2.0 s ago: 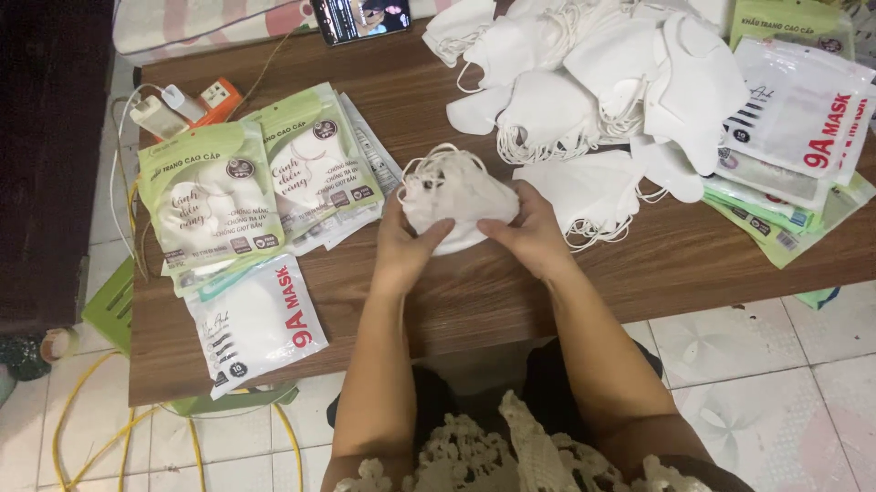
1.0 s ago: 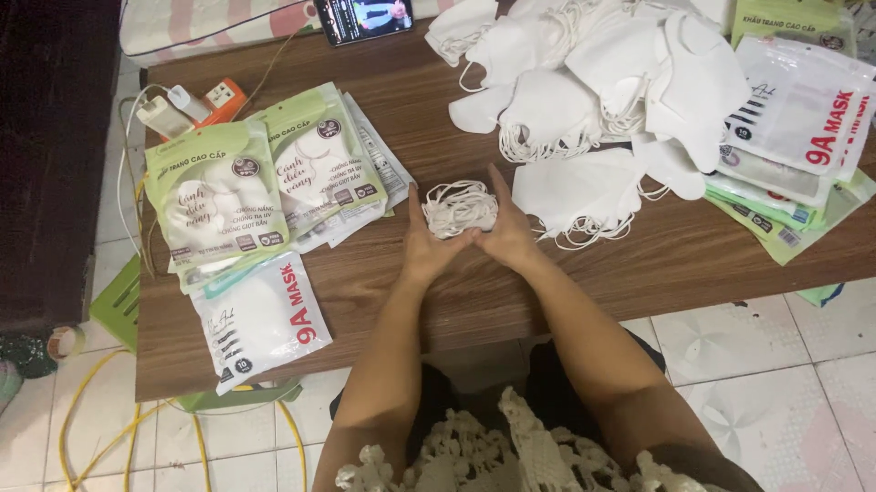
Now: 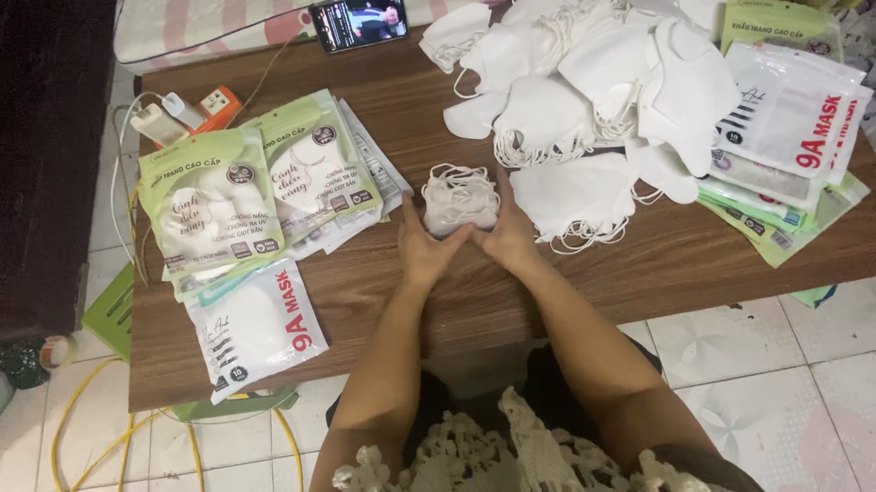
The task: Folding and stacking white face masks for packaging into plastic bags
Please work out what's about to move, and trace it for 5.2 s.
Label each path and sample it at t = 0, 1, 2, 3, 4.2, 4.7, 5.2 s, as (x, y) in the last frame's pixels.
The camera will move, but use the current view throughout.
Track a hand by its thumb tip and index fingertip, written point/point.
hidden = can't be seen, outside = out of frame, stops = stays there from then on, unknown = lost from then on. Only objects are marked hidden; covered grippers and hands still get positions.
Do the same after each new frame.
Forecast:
thick stack of white masks: (460, 201) (459, 198) (465, 235) (404, 206) (405, 208) (405, 211) (531, 181)
white 9A MASK plastic bag: (783, 113) (783, 113) (783, 113) (800, 102) (698, 193) (460, 265) (463, 250)
left hand: (471, 228)/(404, 190) (462, 223)/(429, 210) (473, 233)/(450, 214) (402, 205)/(401, 183) (398, 205)/(402, 182) (402, 207)/(387, 186) (466, 208)/(428, 188)
right hand: (466, 230)/(500, 165) (468, 223)/(502, 164) (465, 240)/(468, 214) (781, 171)/(801, 141) (704, 163)/(710, 137) (444, 193)/(437, 195) (545, 174)/(557, 161)

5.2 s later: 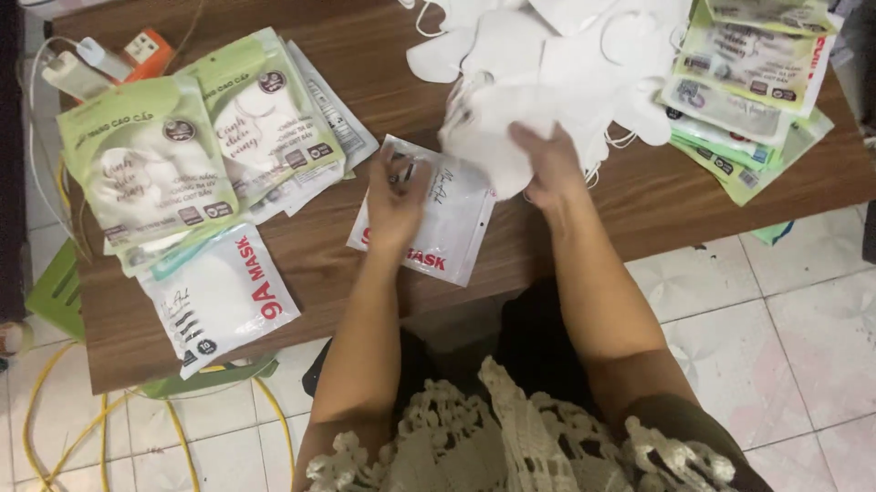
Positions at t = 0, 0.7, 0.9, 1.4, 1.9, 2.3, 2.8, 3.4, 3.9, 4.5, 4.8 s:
thick stack of white masks: (495, 134) (491, 157) (445, 210) (459, 197) (453, 205) (460, 212) hidden hidden hidden hidden hidden
white 9A MASK plastic bag: (424, 212) (401, 214) (407, 224) (395, 215) (401, 225) (399, 232) (421, 244) (457, 235) (325, 137) (226, 116) (226, 116)
left hand: (427, 167)/(386, 146) (454, 223)/(447, 231) (447, 216)/(439, 221) (440, 200)/(426, 197) (423, 205)/(417, 198) (437, 195)/(431, 193) (500, 230)/(492, 225) (416, 198)/(422, 192) (253, 182)/(197, 174) (334, 180)/(304, 166) (365, 167)/(350, 152)
right hand: (509, 125)/(522, 111) (491, 145)/(493, 119) (446, 198)/(440, 174) (460, 193)/(460, 172) (456, 194)/(458, 182) (445, 206)/(446, 196) (450, 220)/(447, 206) (457, 212)/(454, 183) (367, 172)/(374, 148) (344, 162)/(341, 128) (476, 140)/(476, 118)

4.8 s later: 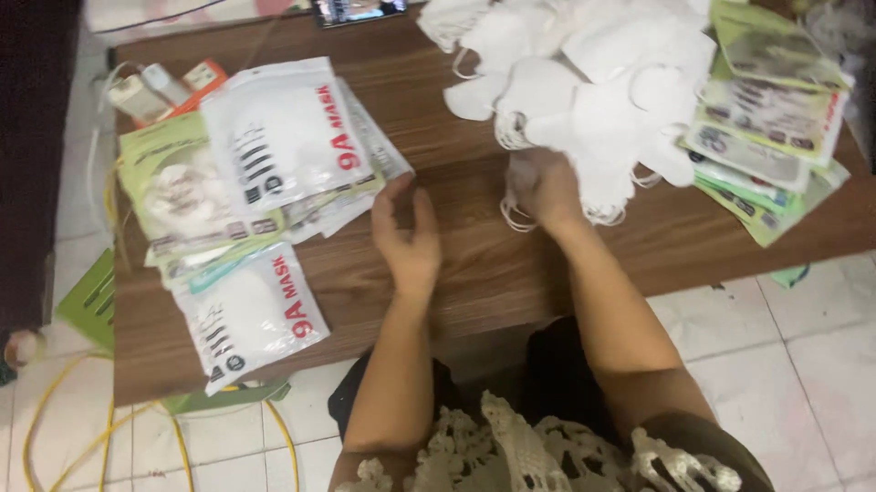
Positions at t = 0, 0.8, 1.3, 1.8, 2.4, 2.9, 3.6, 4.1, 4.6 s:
loose bunch of white masks: (623, 116) (628, 115) (613, 102) (654, 49) (648, 63) stops
white folded face mask: hidden hidden hidden hidden (519, 192) (500, 211) (455, 227) (454, 224) (444, 213)
left hand: (420, 193)/(409, 177) (445, 205)/(447, 198) (446, 207)/(447, 198) (444, 206)/(445, 198) (439, 202)/(441, 196) (444, 205)/(443, 200) (432, 207)/(439, 202) (421, 213)/(427, 195) (433, 206)/(437, 203)
right hand: (512, 175)/(512, 155) (571, 152)/(626, 105) (595, 134)/(591, 116) (659, 28)/(691, 4) (538, 191)/(543, 163) (517, 212)/(516, 185) (509, 191)/(509, 183) (508, 201)/(512, 166) (530, 173)/(525, 161)

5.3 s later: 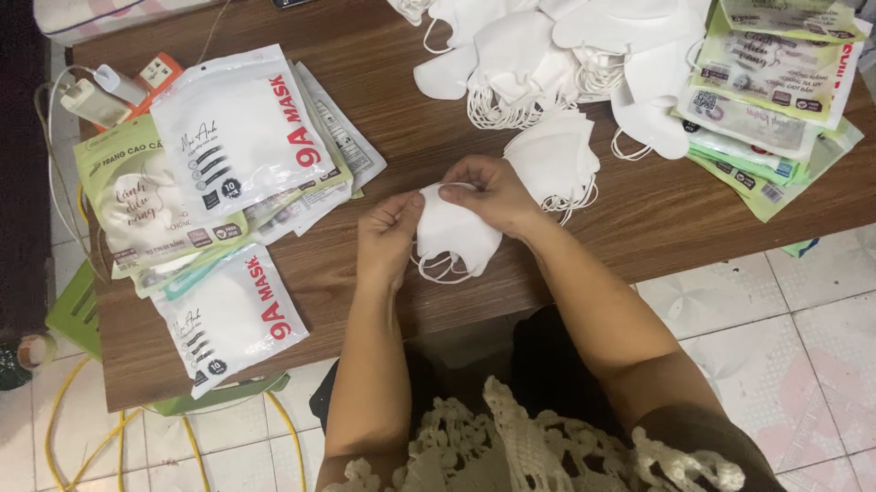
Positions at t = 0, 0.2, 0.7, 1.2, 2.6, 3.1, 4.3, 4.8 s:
white folded face mask: (435, 230) (437, 228) (431, 206) (437, 208) (436, 226) (429, 206) (438, 228) (439, 227)
white folded face mask: (458, 230) (459, 231) (434, 206) (440, 208) hidden hidden hidden hidden
white folded face mask: (547, 161) (547, 161) (522, 175) (518, 179) (455, 225) (431, 207) hidden hidden
white folded face mask: hidden hidden hidden hidden (538, 165) (513, 180) (460, 228) (461, 229)
right hand: (440, 193)/(444, 183) (439, 191)/(444, 182) (524, 157)/(519, 136) (522, 175)/(529, 152) (439, 198)/(446, 189) (502, 160)/(506, 149) (446, 203)/(448, 200) (442, 202)/(449, 200)

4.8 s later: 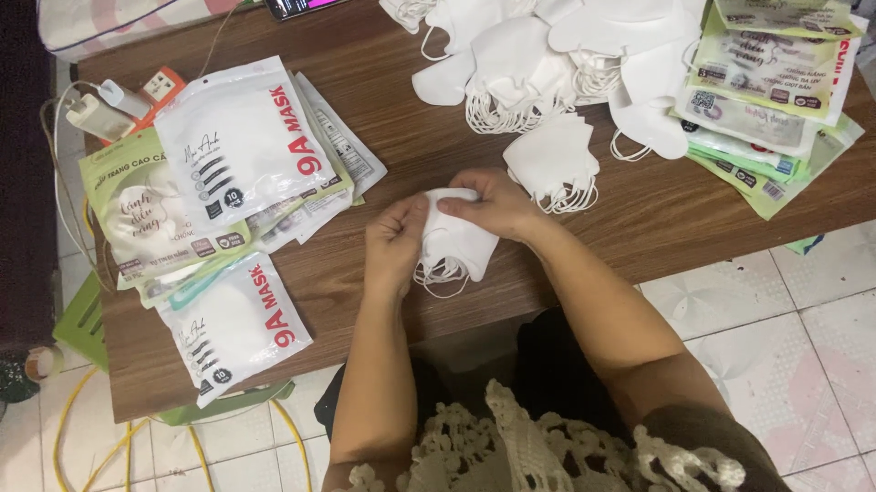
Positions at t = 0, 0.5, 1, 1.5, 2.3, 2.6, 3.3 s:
white folded face mask: (438, 232) (437, 217) (436, 205) (437, 205) (422, 204) (411, 204) (430, 224)
white folded face mask: (458, 234) (445, 217) (440, 205) (439, 205) (424, 204) (414, 202) hidden
small bunch of white masks: (550, 157) (550, 157) (539, 157) (518, 169) (501, 164) (475, 202) (459, 221)
left hand: (421, 201)/(429, 196) (424, 207)/(401, 166) (406, 209)/(416, 189) (413, 211)/(418, 188) (405, 195)/(407, 190) (403, 190)/(408, 191) (425, 200)/(437, 208)
right hand: (440, 208)/(447, 205) (446, 221)/(451, 204) (546, 162)/(549, 143) (524, 157)/(539, 136) (511, 148)/(515, 134) (479, 181)/(475, 152) (456, 191)/(455, 183)

